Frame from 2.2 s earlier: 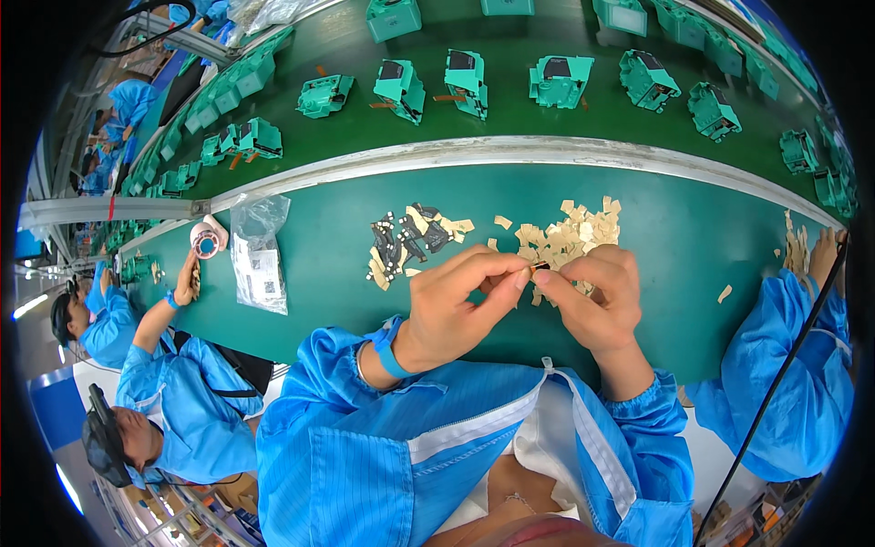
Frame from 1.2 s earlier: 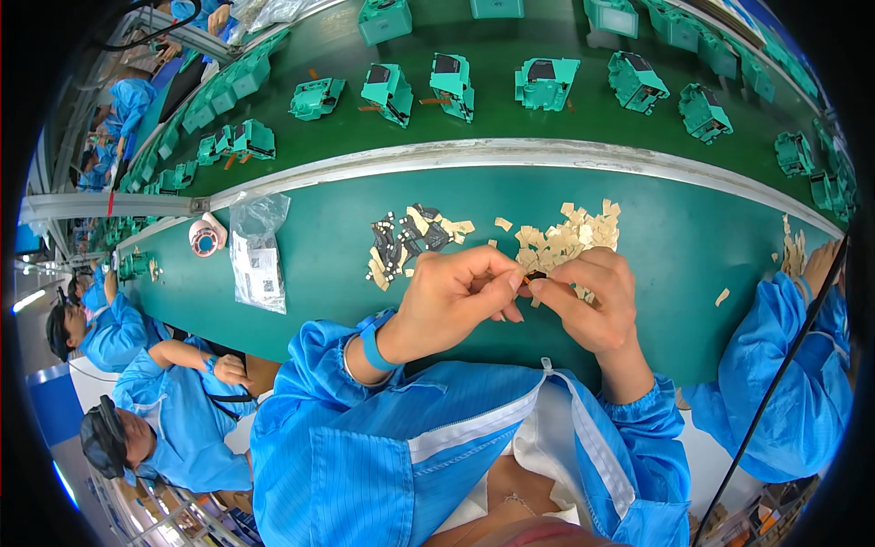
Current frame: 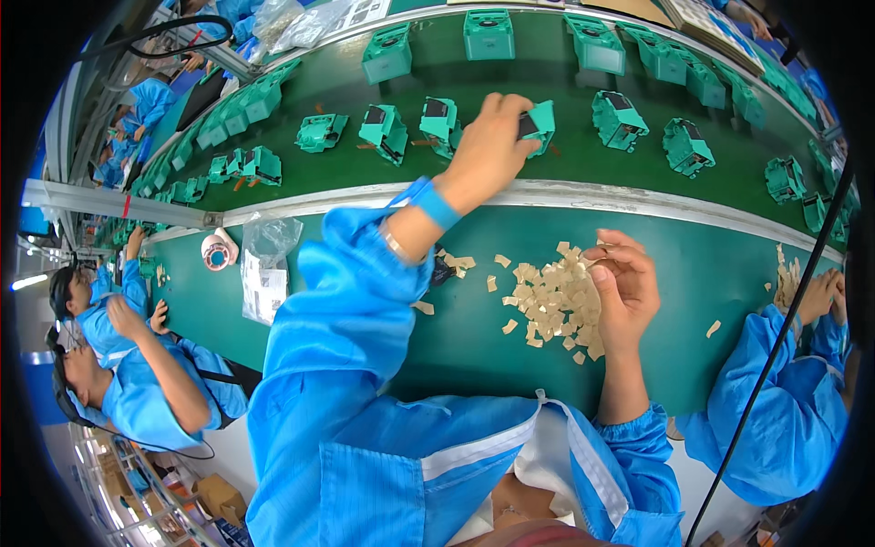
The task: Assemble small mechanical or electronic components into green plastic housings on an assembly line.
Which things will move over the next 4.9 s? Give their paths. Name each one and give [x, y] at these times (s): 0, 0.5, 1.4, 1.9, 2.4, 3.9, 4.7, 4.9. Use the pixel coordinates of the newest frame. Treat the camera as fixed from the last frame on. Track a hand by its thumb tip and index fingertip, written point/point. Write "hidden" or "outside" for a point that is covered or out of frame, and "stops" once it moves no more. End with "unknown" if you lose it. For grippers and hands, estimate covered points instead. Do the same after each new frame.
green plastic housing: [536, 126] [544, 247] [563, 251] [579, 253] [593, 254] [616, 263] [624, 264] [616, 263]
black adhesive flex strip: [596, 261] [615, 277] [597, 284] [603, 286] [610, 287] [595, 295] [603, 298] [584, 295]
left hand: [533, 149]/[526, 106] [497, 217]/[533, 213] [545, 292]/[489, 208] [554, 292]/[497, 207] [564, 294]/[509, 209] [549, 278]/[561, 249] stops
right hand: [594, 264]/[607, 254] [618, 276]/[638, 266] [586, 291]/[603, 271] [589, 291]/[606, 274] [598, 292]/[615, 275] [609, 288]/[617, 283] [626, 283]/[639, 272] [662, 266]/[658, 253]

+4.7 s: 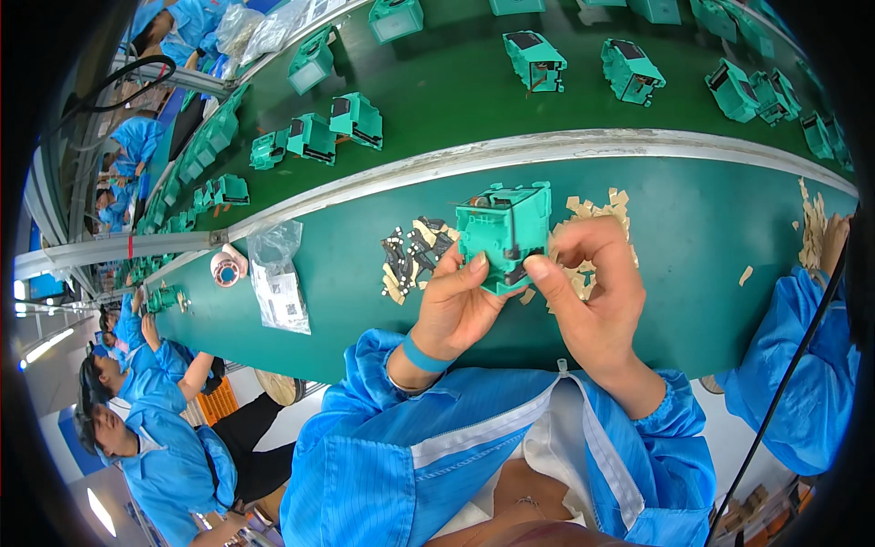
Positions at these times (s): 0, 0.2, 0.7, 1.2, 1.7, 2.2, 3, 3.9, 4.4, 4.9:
green plastic housing: [503, 235] [496, 235] [449, 163] [396, 90] stops
black adhesive flex strip: hidden hidden hidden hidden [485, 232] [490, 238] [528, 246] [553, 254] [555, 249] [562, 256]
left hand: [472, 258]/[494, 218] [471, 258]/[489, 216] [438, 176]/[438, 147] [460, 155]/[442, 123] [476, 235]/[474, 228] [485, 237]/[485, 232] [512, 256]/[517, 245] [534, 264]/[545, 247] [533, 255]/[533, 241] [553, 269]/[552, 255]
right hand: [547, 251]/[560, 237] [593, 225]/[592, 208] [604, 203]/[581, 204] [609, 202]/[596, 200] [585, 210]/[579, 210] [522, 256]/[521, 248] [546, 249]/[541, 231] [558, 256]/[556, 241] [574, 275]/[583, 262] [576, 272]/[571, 254]

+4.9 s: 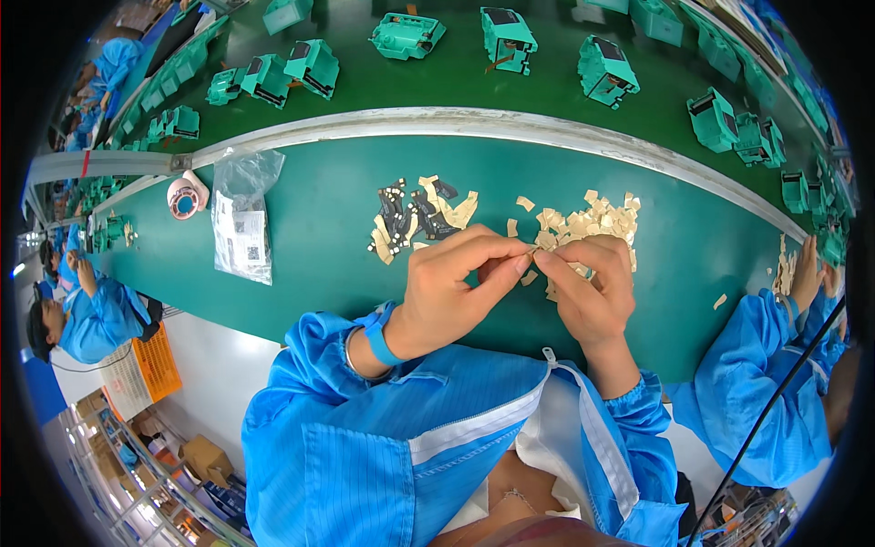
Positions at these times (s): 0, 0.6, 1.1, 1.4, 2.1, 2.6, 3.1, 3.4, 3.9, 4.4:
green plastic housing: [607, 70] [607, 70] [607, 70] [607, 70] [517, 160] [497, 197] [505, 198] [505, 198] [487, 195] [481, 188]
black adhesive flex strip: [533, 252] [528, 263] [566, 235] [581, 223] [603, 242] [567, 250] [566, 242] [567, 242] [542, 236] [536, 230]
left hand: [520, 264]/[523, 249] [514, 257]/[522, 263] [454, 198]/[484, 151] [477, 41]/[541, 2] [515, 162]/[532, 149] [518, 236]/[479, 183] [523, 241]/[481, 182] [523, 240]/[480, 179] [516, 240]/[491, 178] [509, 230]/[478, 154]
right hand: [544, 271]/[544, 253] [548, 270]/[541, 254] [568, 239]/[581, 229] [581, 225]/[588, 218] [605, 243]/[615, 232] [555, 256]/[572, 243] [547, 248]/[562, 234] [546, 248]/[564, 234] [565, 238]/[555, 215] [541, 234]/[560, 218]

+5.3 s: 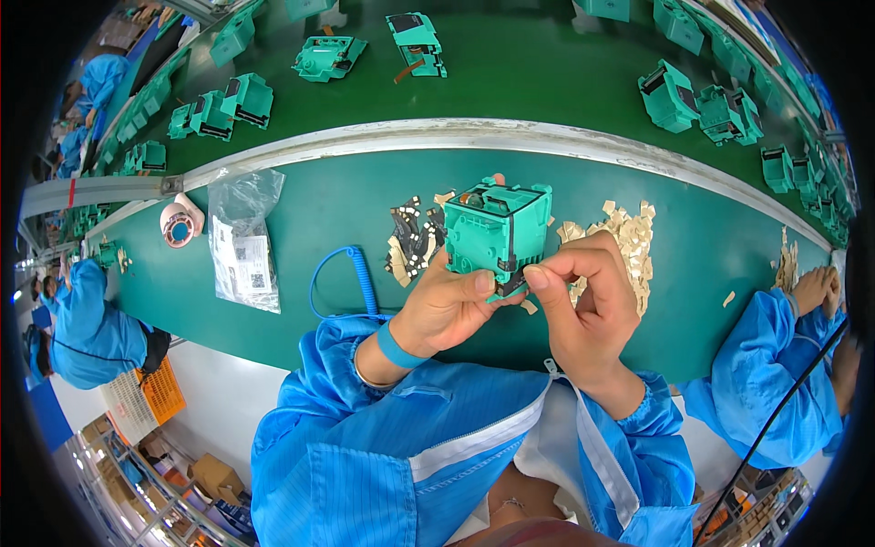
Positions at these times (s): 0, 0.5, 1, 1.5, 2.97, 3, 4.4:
green plastic housing: [498, 235] [486, 235] [467, 228] [473, 225] [409, 53] stops
left hand: [477, 274]/[503, 218] [479, 276]/[500, 207] [475, 271]/[488, 187] [483, 270]/[499, 207] [426, 194]/[428, 182] [425, 195]/[428, 181] outside
right hand: [528, 272]/[546, 269] [522, 270]/[540, 266] [523, 266]/[536, 247] [540, 251]/[529, 260] [544, 257]/[538, 253] [543, 257]/[536, 253] [448, 236]/[451, 228]

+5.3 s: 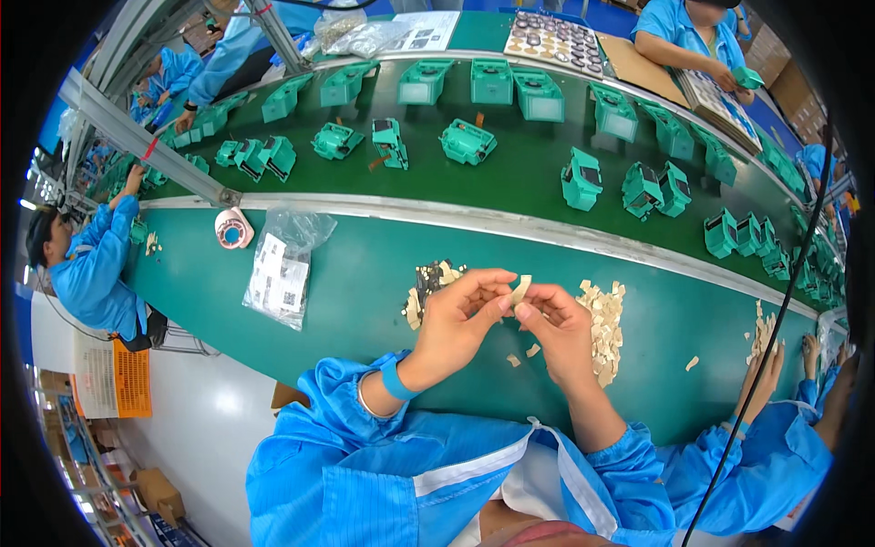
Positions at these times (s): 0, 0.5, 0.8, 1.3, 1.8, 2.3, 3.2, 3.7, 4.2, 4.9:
green plastic housing: [641, 190] [641, 190] [641, 190] [641, 190] [641, 190] [641, 190] [617, 161] [590, 245] [575, 248] [584, 286]
black adhesive flex strip: [520, 291] [524, 313] [536, 314] [537, 317] [534, 317] [525, 333] [636, 133] [660, 213] [647, 283] [631, 197]
left hand: [509, 301]/[511, 274] [500, 304]/[519, 292] [519, 318]/[523, 309] [521, 322]/[522, 313] [514, 319]/[520, 308] [513, 327]/[519, 331] [535, 338]/[552, 320] [560, 261]/[557, 220] [557, 264]/[561, 233] [583, 304]/[595, 276]
right hand: [522, 298]/[518, 289] [527, 314]/[524, 311] [535, 316]/[537, 307] [541, 327]/[541, 320] [541, 327]/[553, 316] [534, 342]/[532, 324] [598, 179]/[644, 146] [608, 271]/[665, 224] [655, 301]/[666, 284] [617, 261]/[639, 208]

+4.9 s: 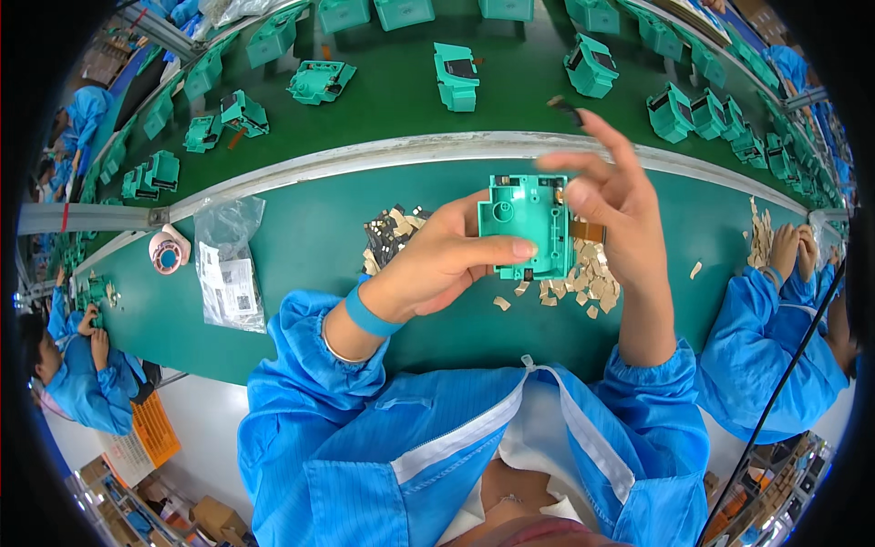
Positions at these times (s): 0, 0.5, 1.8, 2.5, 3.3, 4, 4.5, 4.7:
green plastic housing: [526, 226] [493, 172] [549, 182] [568, 187] [588, 188] [601, 204] [609, 203] [611, 204]
black adhesive flex strip: [566, 109] [588, 250] [602, 231] [606, 228] [599, 243] [600, 233] [607, 233] [610, 233]
left hand: [530, 246]/[540, 206] [499, 211]/[509, 172] [559, 257]/[541, 193] [575, 258]/[561, 201] [568, 239]/[568, 184] [573, 235]/[569, 179] [583, 235]/[578, 180] [584, 234]/[582, 181]
right hand: [563, 187]/[579, 120] [580, 258]/[595, 248] [584, 232]/[598, 226] [590, 236]/[605, 221] [612, 236]/[623, 235] [614, 231]/[630, 227] [620, 230]/[636, 227] [623, 230]/[638, 227]

